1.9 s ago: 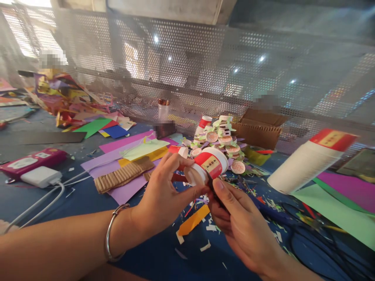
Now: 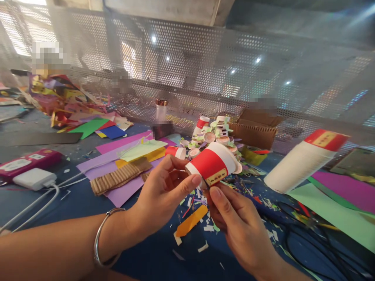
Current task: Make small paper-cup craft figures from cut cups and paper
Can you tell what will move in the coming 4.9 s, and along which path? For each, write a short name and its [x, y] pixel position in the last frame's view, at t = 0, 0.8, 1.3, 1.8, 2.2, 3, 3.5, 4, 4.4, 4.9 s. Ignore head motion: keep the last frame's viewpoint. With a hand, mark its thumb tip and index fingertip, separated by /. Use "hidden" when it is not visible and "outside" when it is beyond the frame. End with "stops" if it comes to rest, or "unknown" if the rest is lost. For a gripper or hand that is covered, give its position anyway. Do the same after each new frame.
left hand: [201, 177]/[190, 173] [204, 181]/[193, 170] [205, 198]/[198, 181] [205, 184]/[194, 174] [205, 192]/[198, 179] [209, 192]/[199, 183] [206, 190]/[199, 170] [201, 180]/[187, 165] [204, 189]/[198, 170] [201, 182]/[192, 172]

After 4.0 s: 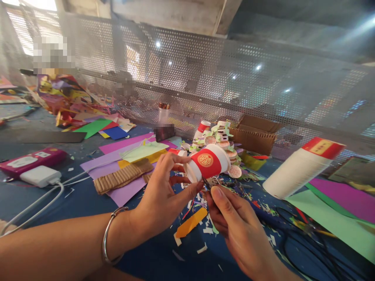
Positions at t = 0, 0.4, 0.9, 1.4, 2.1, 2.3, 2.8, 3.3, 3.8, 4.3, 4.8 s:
red and white paper cup: [208, 163] [216, 169] [214, 169] [212, 167] [212, 169] [213, 171] [217, 168] [211, 168] stops
left hand: [203, 182]/[190, 167] [205, 191]/[200, 172] [203, 184]/[194, 174] [201, 186]/[194, 174] [203, 189]/[195, 178] [203, 191]/[197, 180] [204, 180]/[193, 174] [205, 186]/[192, 180] [208, 192]/[196, 181] [203, 182]/[195, 175] [203, 185]/[193, 177]

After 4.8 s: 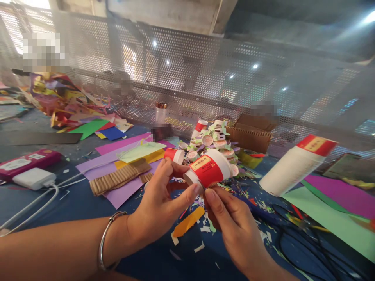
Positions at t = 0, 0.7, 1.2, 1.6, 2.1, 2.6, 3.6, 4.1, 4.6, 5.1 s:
red and white paper cup: [209, 169] [209, 171] [208, 170] [210, 171] [208, 172] [204, 175] [293, 148] [328, 138] [322, 138] [316, 146]
white paper cup base: hidden hidden hidden [192, 178] [193, 183] [181, 186] [185, 187] [186, 188] [186, 187] [182, 176]
small dark thread snips: [205, 191] [206, 192] [228, 175] [246, 184] [239, 177] [233, 179] hidden hidden [373, 139] [342, 134]
left hand: [199, 184]/[190, 176] [201, 187]/[190, 181] [203, 187]/[192, 175] [199, 181]/[190, 170] [196, 181]/[190, 173] [184, 182]/[183, 179] [188, 178]/[190, 175] [189, 178]/[192, 177] [188, 178]/[191, 177] [181, 166]/[183, 164]
right hand: [206, 191]/[206, 212] [207, 186]/[210, 209] [227, 182]/[222, 187] [229, 182]/[229, 183] [226, 174]/[227, 176] [221, 176]/[223, 181] unknown

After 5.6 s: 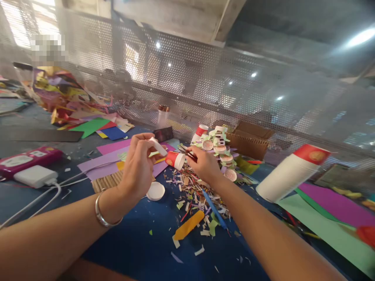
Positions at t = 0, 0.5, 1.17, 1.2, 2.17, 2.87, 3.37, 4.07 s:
red and white paper cup: [175, 160] [195, 159] [341, 141] [341, 140] hidden [301, 158] stops
white paper cup base: [158, 147] [164, 151] [181, 168] [180, 168] [193, 180] [192, 176] [196, 181] [196, 183]
small dark thread snips: [189, 153] [207, 151] [374, 139] [370, 140] hidden [209, 187] [217, 202] [216, 201]
left hand: [154, 142]/[153, 139] [162, 145]/[160, 143] [180, 160]/[177, 159] [180, 160]/[177, 159] [196, 181]/[196, 170] [202, 184]/[193, 170] [203, 194]/[193, 176] [205, 196]/[195, 179]
right hand: [184, 159]/[186, 152] [201, 154]/[203, 147] [359, 144]/[368, 136] [355, 145]/[361, 138] unknown

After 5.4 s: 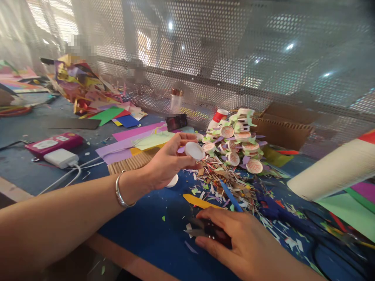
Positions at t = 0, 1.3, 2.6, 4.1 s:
white paper cup base: [194, 151] [197, 157] [207, 165] [210, 174]
small dark thread snips: [209, 229] [230, 201] [226, 188] [229, 192]
left hand: [199, 162]/[196, 140] [201, 159]/[197, 152] [214, 177]/[214, 160] [213, 190]/[221, 167]
right hand: [198, 239]/[195, 224] [218, 205]/[218, 192] [225, 190]/[221, 190] [227, 194]/[227, 201]

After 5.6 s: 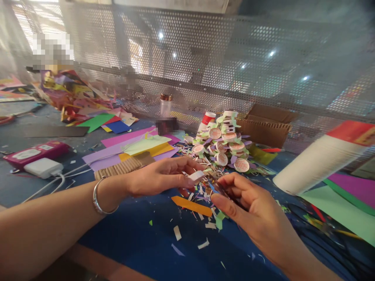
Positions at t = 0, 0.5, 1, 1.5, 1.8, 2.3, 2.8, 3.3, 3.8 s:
white paper cup base: [196, 177] [200, 199] [196, 211] [198, 203] [196, 192] [199, 192] stops
small dark thread snips: [218, 188] [224, 196] [220, 191] [221, 185] [215, 186] [222, 194] [226, 199] stops
left hand: [198, 184]/[207, 174] [215, 209]/[211, 209] [207, 209]/[196, 216] [210, 200]/[203, 208] [207, 190]/[202, 197] [206, 193]/[203, 202] [207, 196]/[205, 204] [205, 199]/[203, 204] [204, 198]/[202, 205]
right hand: [210, 194]/[213, 191] [209, 194]/[211, 197] [203, 204]/[208, 205] [211, 189]/[212, 200] [209, 190]/[212, 200] [208, 196]/[209, 197] [209, 198]/[213, 206] [209, 200]/[220, 215] [209, 200]/[221, 216]

